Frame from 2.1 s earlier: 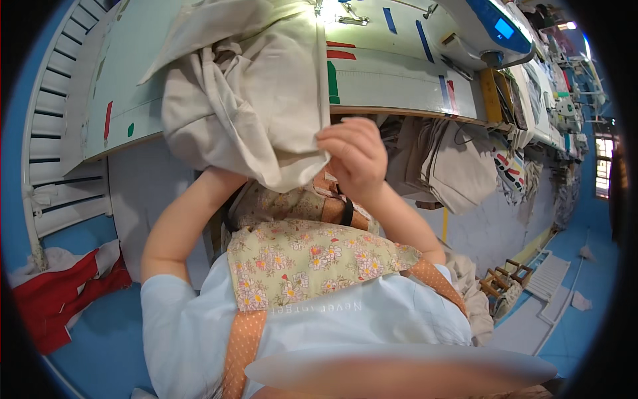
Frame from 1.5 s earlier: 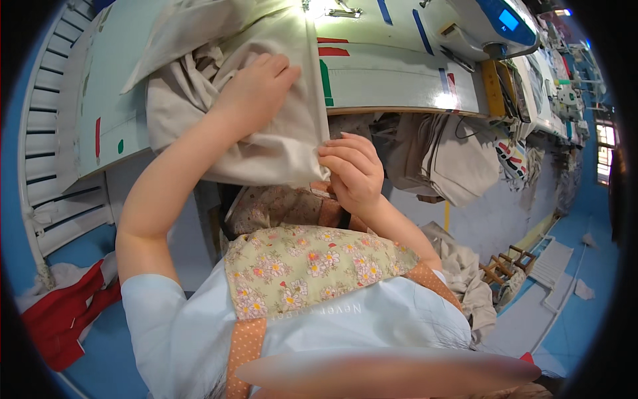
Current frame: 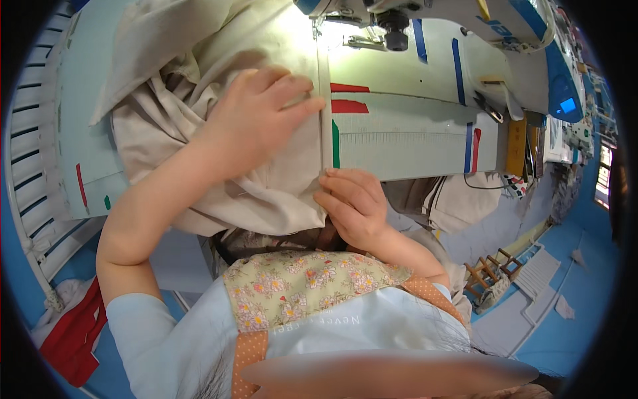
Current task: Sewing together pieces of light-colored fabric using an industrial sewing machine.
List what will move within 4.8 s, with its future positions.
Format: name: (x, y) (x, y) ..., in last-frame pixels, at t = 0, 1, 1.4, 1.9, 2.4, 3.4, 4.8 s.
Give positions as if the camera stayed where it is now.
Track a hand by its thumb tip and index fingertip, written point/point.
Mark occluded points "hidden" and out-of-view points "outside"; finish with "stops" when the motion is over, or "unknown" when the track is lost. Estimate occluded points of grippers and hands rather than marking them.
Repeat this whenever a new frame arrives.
beige fabric trousers: (224, 110) (215, 86) (226, 90) (222, 90) (219, 75) (218, 46) (181, 28)
left hand: (283, 117)/(318, 103) (285, 103)/(316, 91) (286, 175)/(306, 145) (290, 164)/(305, 156) (285, 160)/(311, 119) (278, 121)/(320, 88) (218, 118)/(216, 96)
right hand: (326, 205)/(320, 193) (327, 171)/(320, 153) (327, 164)/(319, 149) (327, 158)/(319, 145) (326, 165)/(322, 153) (328, 127)/(328, 112) (226, 78)/(226, 73)

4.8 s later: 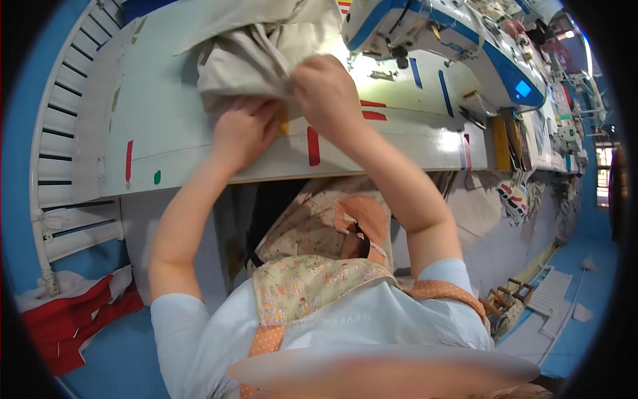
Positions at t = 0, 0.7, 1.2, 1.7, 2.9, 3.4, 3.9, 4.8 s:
beige fabric trousers: (264, 48) (294, 90) (285, 106) (287, 113) (289, 107) (287, 95) (283, 81) (285, 69)
left hand: (275, 123)/(276, 107) (343, 151)/(340, 140) (337, 114)/(347, 105) (330, 147)/(351, 137) (328, 151)/(351, 140) (329, 144)/(349, 135) (327, 124)/(351, 108) (334, 119)/(351, 94)
right hand: (296, 87)/(295, 84) (342, 186)/(344, 179) (343, 191)/(342, 184) (347, 198)/(347, 191) (356, 202)/(353, 193) (357, 192)/(354, 179) (358, 165)/(353, 151) (360, 150)/(356, 138)

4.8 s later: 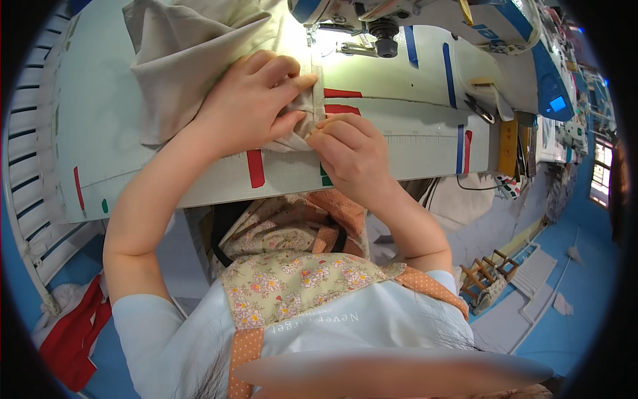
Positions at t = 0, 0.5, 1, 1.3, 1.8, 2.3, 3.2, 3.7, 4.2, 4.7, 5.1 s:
beige fabric trousers: (214, 55) (212, 49) (210, 32) (211, 30) (207, 29) (201, 37) (198, 33) (184, 12) (170, 85) (94, 137) (190, 117)
left hand: (288, 110)/(311, 77) (281, 108)/(312, 85) (286, 80)/(309, 60) (277, 105)/(303, 72) (276, 88)/(307, 55) (280, 80)/(306, 48) (219, 119)/(232, 89) (173, 67)/(181, 57) (96, 116)/(90, 110) (132, 172)/(128, 167) (258, 150)/(265, 117)
right hand: (321, 154)/(315, 141) (317, 147)/(314, 136) (323, 118)/(309, 104) (326, 111)/(310, 96) (326, 94)/(310, 80) (328, 86)/(315, 72) (305, 101)/(291, 84) (282, 107)/(272, 93) (200, 129)/(195, 96) (172, 123)/(159, 100) (342, 188)/(345, 146)

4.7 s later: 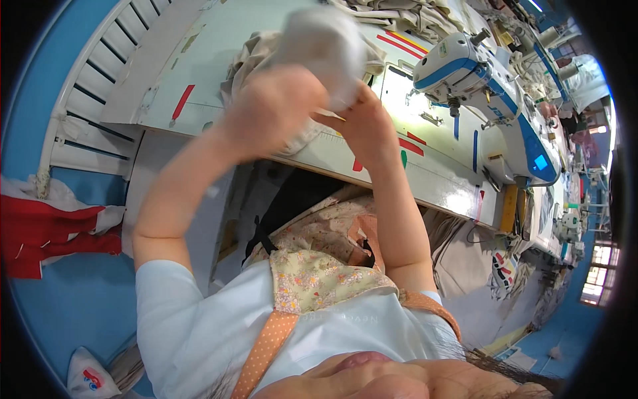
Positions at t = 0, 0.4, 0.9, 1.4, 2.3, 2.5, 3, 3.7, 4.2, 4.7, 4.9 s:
beige fabric trousers: (294, 65) (334, 106) (333, 118) (328, 122) (333, 130) (332, 129) (351, 118) (352, 122) (351, 123) (352, 121) (356, 120)
left hand: (309, 102)/(310, 97) (353, 156)/(367, 136) (288, 198)/(294, 176) (356, 127)/(365, 107) (353, 131)/(364, 106) (357, 99)/(379, 89) (360, 127)/(381, 124) (355, 130)/(378, 123) (359, 134)/(384, 126) (358, 129)/(387, 129) (361, 129)/(388, 125)
right hand: (359, 94)/(337, 82) (420, 175)/(425, 154) (461, 234)/(459, 224) (401, 146)/(408, 137) (390, 143)/(377, 122) (390, 145)/(378, 127) (397, 144)/(387, 132) (400, 148)/(390, 131) (401, 146)/(390, 131) (406, 151)/(394, 133) (409, 148)/(396, 130)

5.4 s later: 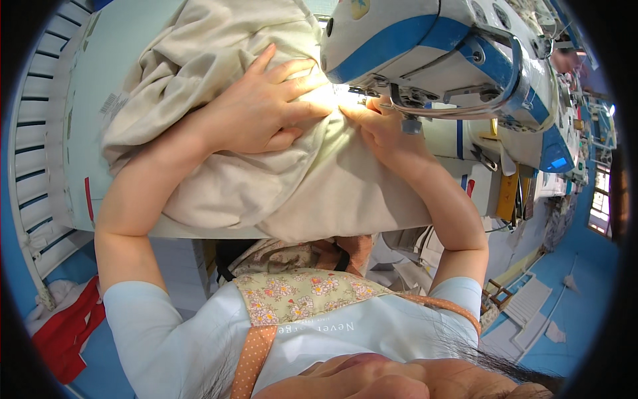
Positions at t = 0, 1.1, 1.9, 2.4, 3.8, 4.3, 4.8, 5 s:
beige fabric trousers: (274, 130) (283, 124) (286, 150) (288, 160) (296, 171) (307, 139) (314, 143) (316, 154)
left hand: (294, 126)/(322, 112) (297, 121)/(328, 111) (260, 234)/(264, 227) (254, 206)/(258, 205) (276, 239)/(279, 231) (423, 147)/(427, 131) (433, 127)/(431, 112) (321, 162)/(333, 136)
right hand: (361, 125)/(342, 112) (368, 118)/(351, 105) (425, 145)/(416, 124) (318, 213)/(312, 204) (306, 222)/(298, 212) (298, 232)/(292, 213) (314, 232)/(307, 220) (332, 227)/(329, 215)

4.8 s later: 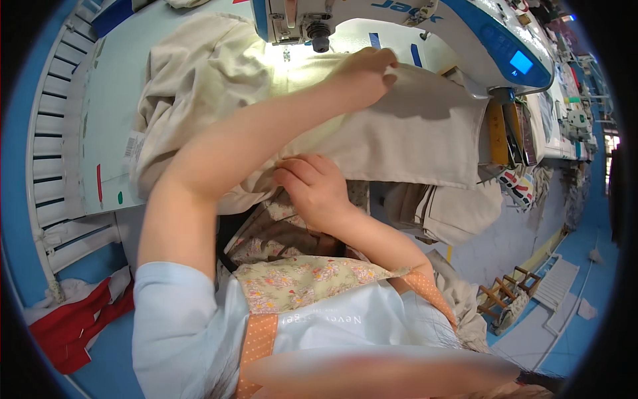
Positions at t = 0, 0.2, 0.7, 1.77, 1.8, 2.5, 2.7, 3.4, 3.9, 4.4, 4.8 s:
beige fabric trousers: (279, 105) (281, 113) (273, 117) (276, 112) (277, 112) (276, 97) (279, 89) (269, 90) (265, 86) (276, 90) (275, 85)
left hand: (392, 77)/(390, 67) (289, 123)/(295, 97) (271, 130)/(287, 110) (265, 122)/(290, 104) (266, 121)/(290, 104) (266, 119)/(288, 101) (265, 105)/(286, 87) (252, 138)/(268, 124) (248, 122)/(246, 119) (267, 131)/(288, 110) (267, 142)/(290, 117)
right hand: (290, 188)/(280, 174) (306, 181)/(299, 166) (306, 185)/(296, 174) (311, 179)/(300, 160) (311, 179)/(300, 159) (310, 152)/(297, 139) (309, 139)/(297, 125) (288, 152)/(279, 139) (287, 142)/(287, 135) (305, 147)/(296, 132) (315, 149)/(300, 132)

